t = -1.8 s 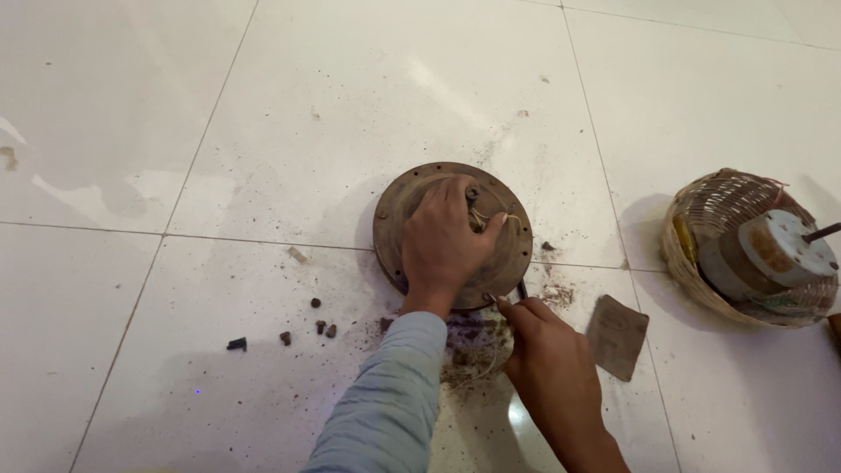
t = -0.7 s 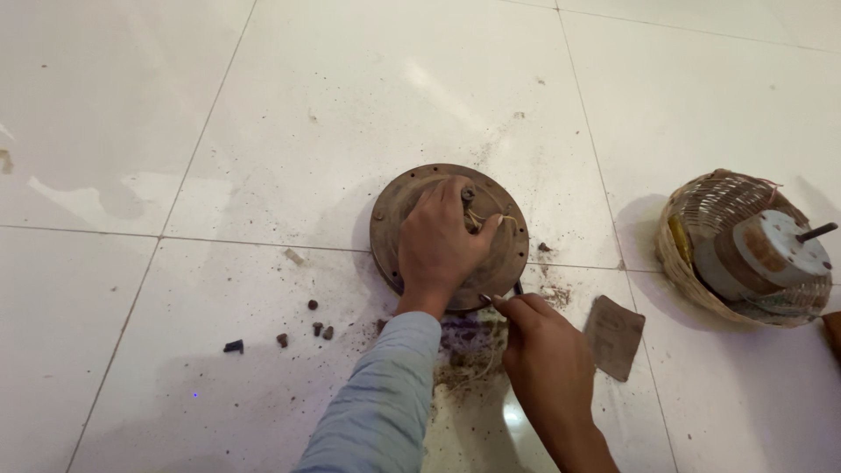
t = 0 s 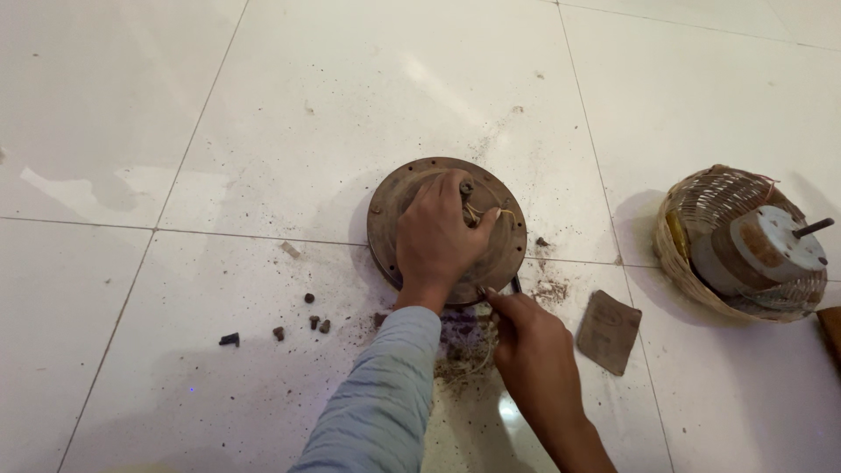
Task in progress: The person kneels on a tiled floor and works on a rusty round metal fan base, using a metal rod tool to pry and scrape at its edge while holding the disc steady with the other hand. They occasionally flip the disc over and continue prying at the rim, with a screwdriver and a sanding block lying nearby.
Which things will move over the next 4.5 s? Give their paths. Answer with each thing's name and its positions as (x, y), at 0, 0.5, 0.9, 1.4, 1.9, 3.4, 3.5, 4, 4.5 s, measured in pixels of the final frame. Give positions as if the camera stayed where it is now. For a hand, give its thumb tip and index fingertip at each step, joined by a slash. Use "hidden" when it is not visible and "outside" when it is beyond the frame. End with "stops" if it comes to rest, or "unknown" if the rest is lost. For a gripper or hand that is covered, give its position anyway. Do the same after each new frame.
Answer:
right hand: (501, 313)/(485, 290) (515, 319)/(499, 300) (503, 314)/(488, 291) (522, 328)/(499, 299) (514, 319)/(498, 300) (506, 319)/(495, 293) (506, 317)/(496, 292) (508, 312)/(499, 295) (505, 310)/(495, 296)

